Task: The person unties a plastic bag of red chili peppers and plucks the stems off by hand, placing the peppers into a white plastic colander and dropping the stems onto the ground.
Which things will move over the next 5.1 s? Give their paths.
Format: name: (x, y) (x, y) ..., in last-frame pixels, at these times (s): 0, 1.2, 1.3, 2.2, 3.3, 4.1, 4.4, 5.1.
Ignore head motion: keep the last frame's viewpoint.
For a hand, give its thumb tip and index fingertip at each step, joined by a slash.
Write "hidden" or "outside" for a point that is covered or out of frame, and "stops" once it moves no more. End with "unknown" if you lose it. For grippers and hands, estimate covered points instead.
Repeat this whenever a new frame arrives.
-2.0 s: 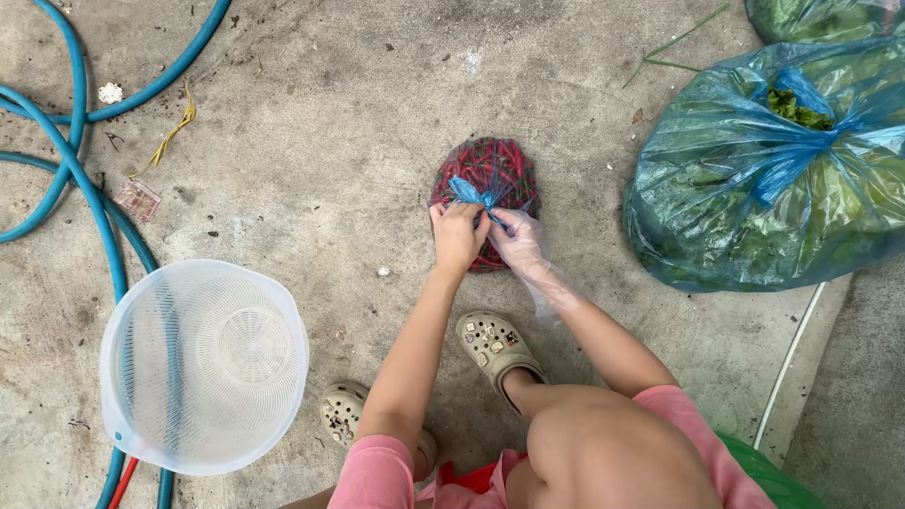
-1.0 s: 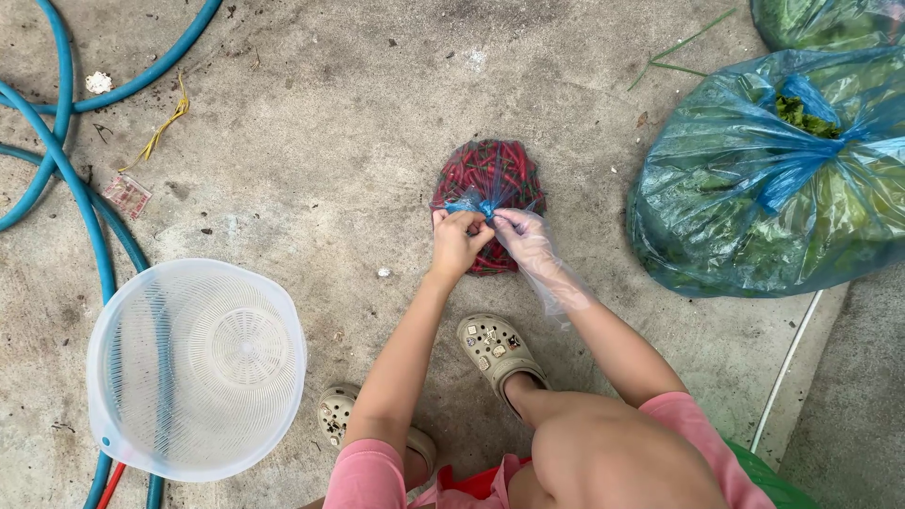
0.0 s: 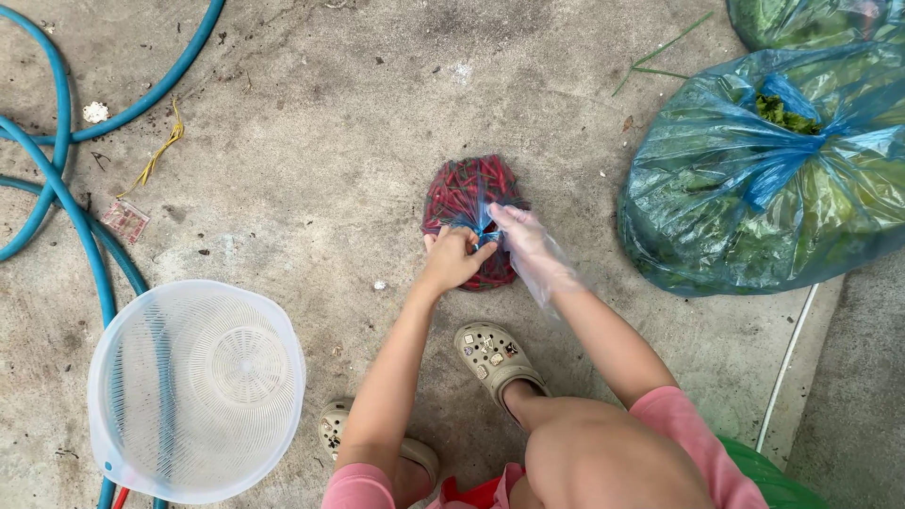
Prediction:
blue plastic bag of red chilies: (472, 215) (477, 223) (482, 228) (471, 230) (470, 240) (449, 248) (447, 237) (452, 233)
left hand: (489, 252)/(469, 256) (490, 305)/(486, 282) (502, 318)/(490, 301) (448, 283)/(445, 291) (435, 306)/(432, 307) (404, 275)/(391, 222) (396, 249)/(399, 187) (426, 299)/(409, 279)
right hand: (493, 205)/(485, 211) (517, 278)/(531, 296) (522, 291)/(541, 302) (498, 147)/(492, 148) (536, 257)/(551, 184) (495, 239)/(491, 225) (477, 212)/(468, 176) (491, 280)/(457, 206)

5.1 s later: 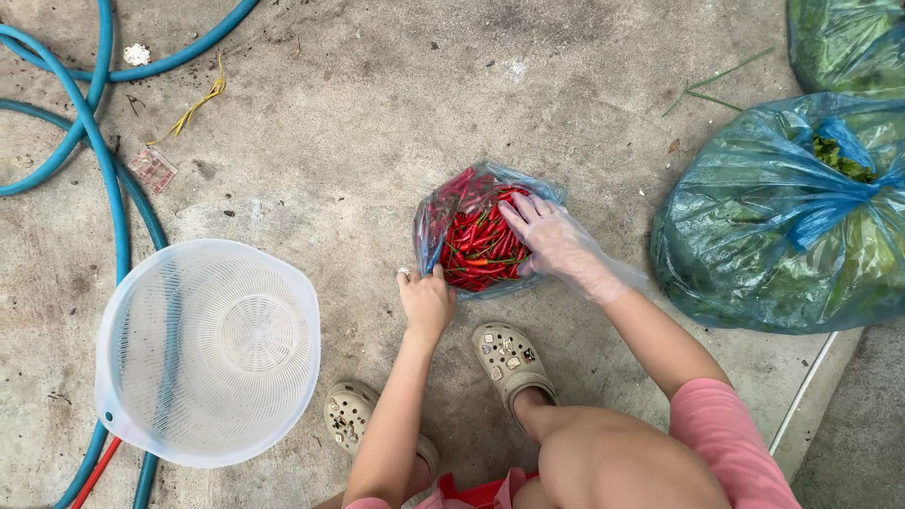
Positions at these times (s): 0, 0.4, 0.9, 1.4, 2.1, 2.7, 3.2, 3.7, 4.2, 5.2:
handful of red chilies: hidden hidden hidden hidden hidden hidden (478, 234) (475, 233) (494, 228) (507, 218)
left hand: (450, 291)/(435, 269) (445, 291)/(434, 263) (438, 287)/(431, 263) (431, 281)/(422, 262) (437, 285)/(430, 258) (428, 276)/(422, 250) (427, 278)/(420, 252) (431, 277)/(424, 248) (431, 276)/(424, 247) (382, 221)/(365, 212)
right hand: (523, 280)/(500, 203) (505, 288)/(465, 218) (504, 272)/(488, 232) (485, 289)/(461, 222) (462, 296)/(455, 225) (467, 282)/(456, 225) (487, 258)/(469, 228) (487, 252)/(473, 237) (494, 247)/(490, 213) (497, 240)/(512, 202)

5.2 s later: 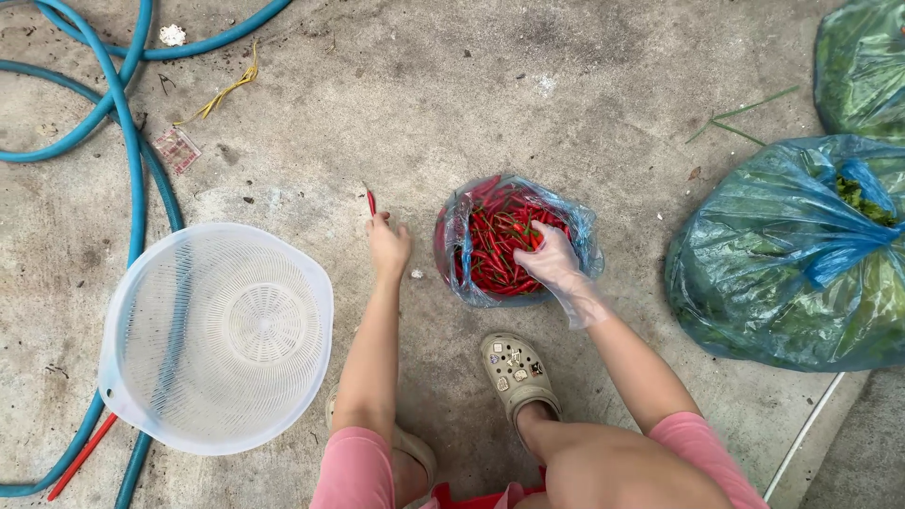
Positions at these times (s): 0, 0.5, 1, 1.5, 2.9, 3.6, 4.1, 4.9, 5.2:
white plastic colander: (216, 338) (216, 338) (216, 338) (223, 332) (219, 334) (210, 356) (226, 353) (236, 368) (230, 364)
handful of red chilies: (529, 236) (554, 214) (580, 210) (536, 240) (538, 252) (513, 246) (535, 172) (390, 326) (400, 315)
red chili pepper: (371, 202) (363, 174) (329, 253) (346, 323) (501, 293) hidden hidden outside outside
left hand: (401, 226)/(385, 215) (371, 204)/(343, 205) (335, 269)/(319, 274) (368, 281)/(358, 283) (481, 253)/(486, 256) (358, 316)/(309, 314) (343, 369)/(314, 370) (303, 316)/(301, 312) (349, 408)/(324, 396)
right hand: (518, 257)/(535, 220) (535, 234)/(540, 212) (558, 221)/(552, 216) (509, 248)/(505, 249) (514, 275)/(517, 247) (490, 267)/(495, 241) (523, 187)/(520, 146) (370, 347)/(371, 343) (386, 327)/(383, 328)

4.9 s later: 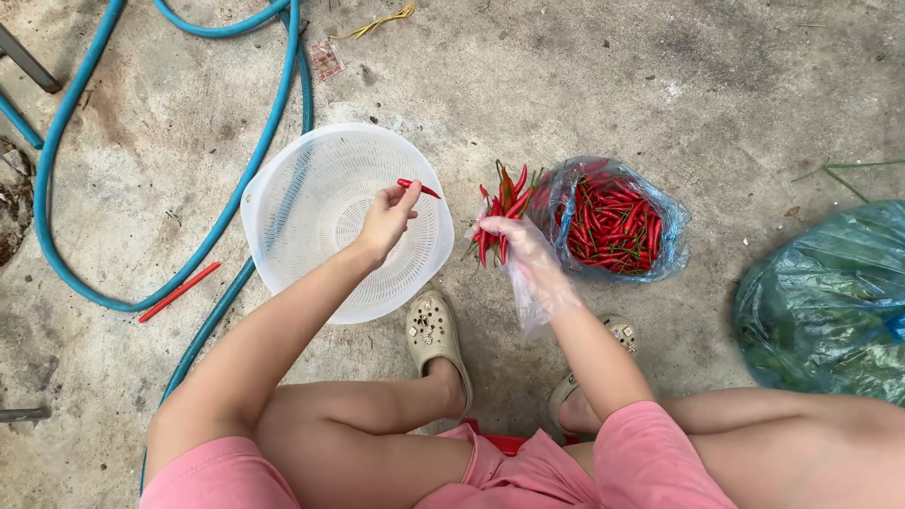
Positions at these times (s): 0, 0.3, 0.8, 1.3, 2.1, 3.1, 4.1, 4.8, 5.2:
white plastic colander: (346, 223) (340, 220) (366, 199) (366, 199) (366, 199) (366, 199) (366, 199) (366, 199) (355, 204)
handful of red chilies: (502, 212) (514, 205) (534, 199) (549, 194) (563, 197) (552, 201) (551, 208) (564, 202) (545, 204)
red chili pepper: (419, 188) (362, 218) stops
red chili pepper: hidden hidden hidden hidden (544, 194) (405, 189) stops
red chili pepper: hidden hidden hidden hidden hidden hidden (521, 203) (440, 218) (453, 212)
left hand: (419, 193)/(407, 199) (416, 301)/(388, 293) (498, 227)/(497, 215) (516, 224)/(517, 218) (528, 225)/(521, 212) (473, 272)/(466, 258) (520, 215)/(518, 203) (464, 221)/(444, 223) (442, 267)/(422, 242)
right hand: (482, 223)/(477, 226) (501, 210)/(492, 216) (523, 206)/(510, 207) (547, 195)/(538, 188) (553, 202)/(536, 195) (527, 214)/(539, 193) (536, 204)/(534, 199) (548, 197)/(549, 191) (523, 209)/(553, 198)

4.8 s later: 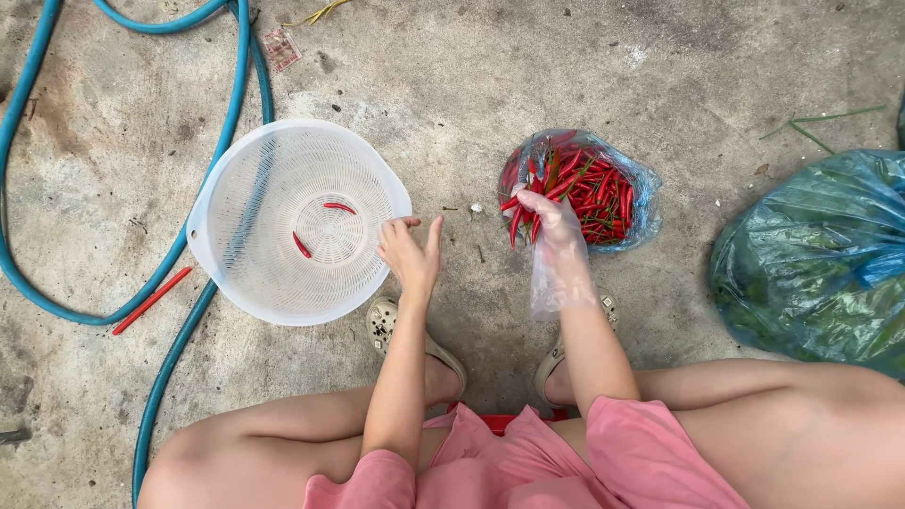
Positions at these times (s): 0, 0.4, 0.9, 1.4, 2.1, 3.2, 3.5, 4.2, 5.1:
white plastic colander: (300, 222) (320, 215) (307, 223) (321, 232) stops
handful of red chilies: (537, 195) (519, 198) (507, 205) (541, 200) (543, 191) (557, 194) (582, 195) (556, 197) (542, 191)
red chili pepper: (410, 222) (422, 215) (440, 206) (324, 214) stops
left hand: (437, 221)/(417, 225) (421, 268)/(398, 244) (428, 220)/(419, 205) (423, 279)/(399, 256) (506, 245)/(499, 244) (512, 192)/(515, 197) (532, 184)/(531, 196) (489, 168)/(504, 162) (506, 215)/(502, 209)
right hand: (520, 192)/(522, 184) (496, 206)/(527, 190) (483, 211)/(487, 198) (534, 224)/(530, 209) (521, 200)/(520, 186) (528, 216)/(543, 185) (549, 220)/(560, 195) (530, 207)/(534, 189) (518, 189)/(523, 179)

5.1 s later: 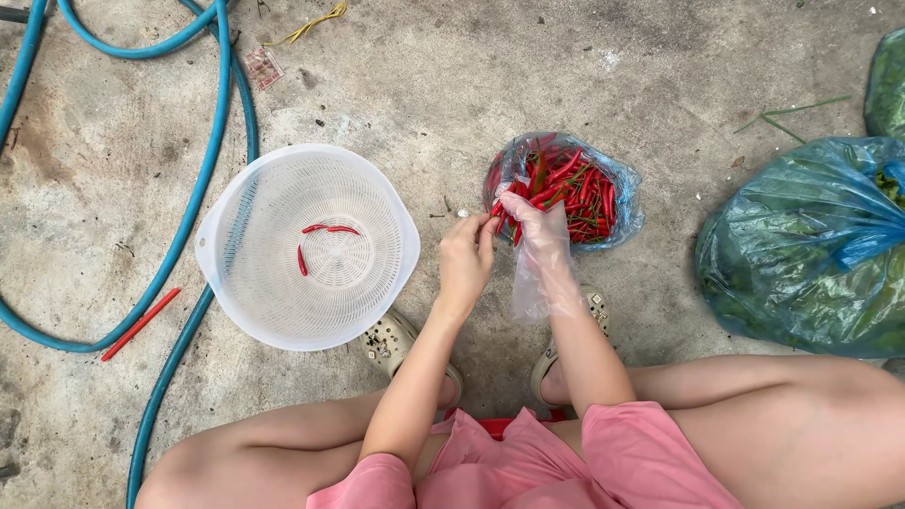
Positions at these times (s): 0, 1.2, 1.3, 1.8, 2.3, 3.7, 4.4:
handful of red chilies: (530, 197) (512, 200) (509, 203) (505, 202) (511, 207) (530, 198) (518, 210)
red chili pepper: hidden (355, 223) (327, 217) stops
red chili pepper: (496, 209) (366, 225) (345, 224) stops
left hand: (497, 222)/(492, 217) (389, 231)/(366, 222) (425, 239)/(419, 238) (479, 242)/(475, 236) (488, 238)/(485, 230) (460, 236)/(446, 221) (496, 244)/(497, 236)
right hand: (507, 195)/(511, 185) (492, 198)/(483, 203) (489, 200)/(479, 203) (489, 204)/(491, 201) (506, 194)/(499, 196) (531, 183)/(520, 185) (523, 189)/(512, 204)

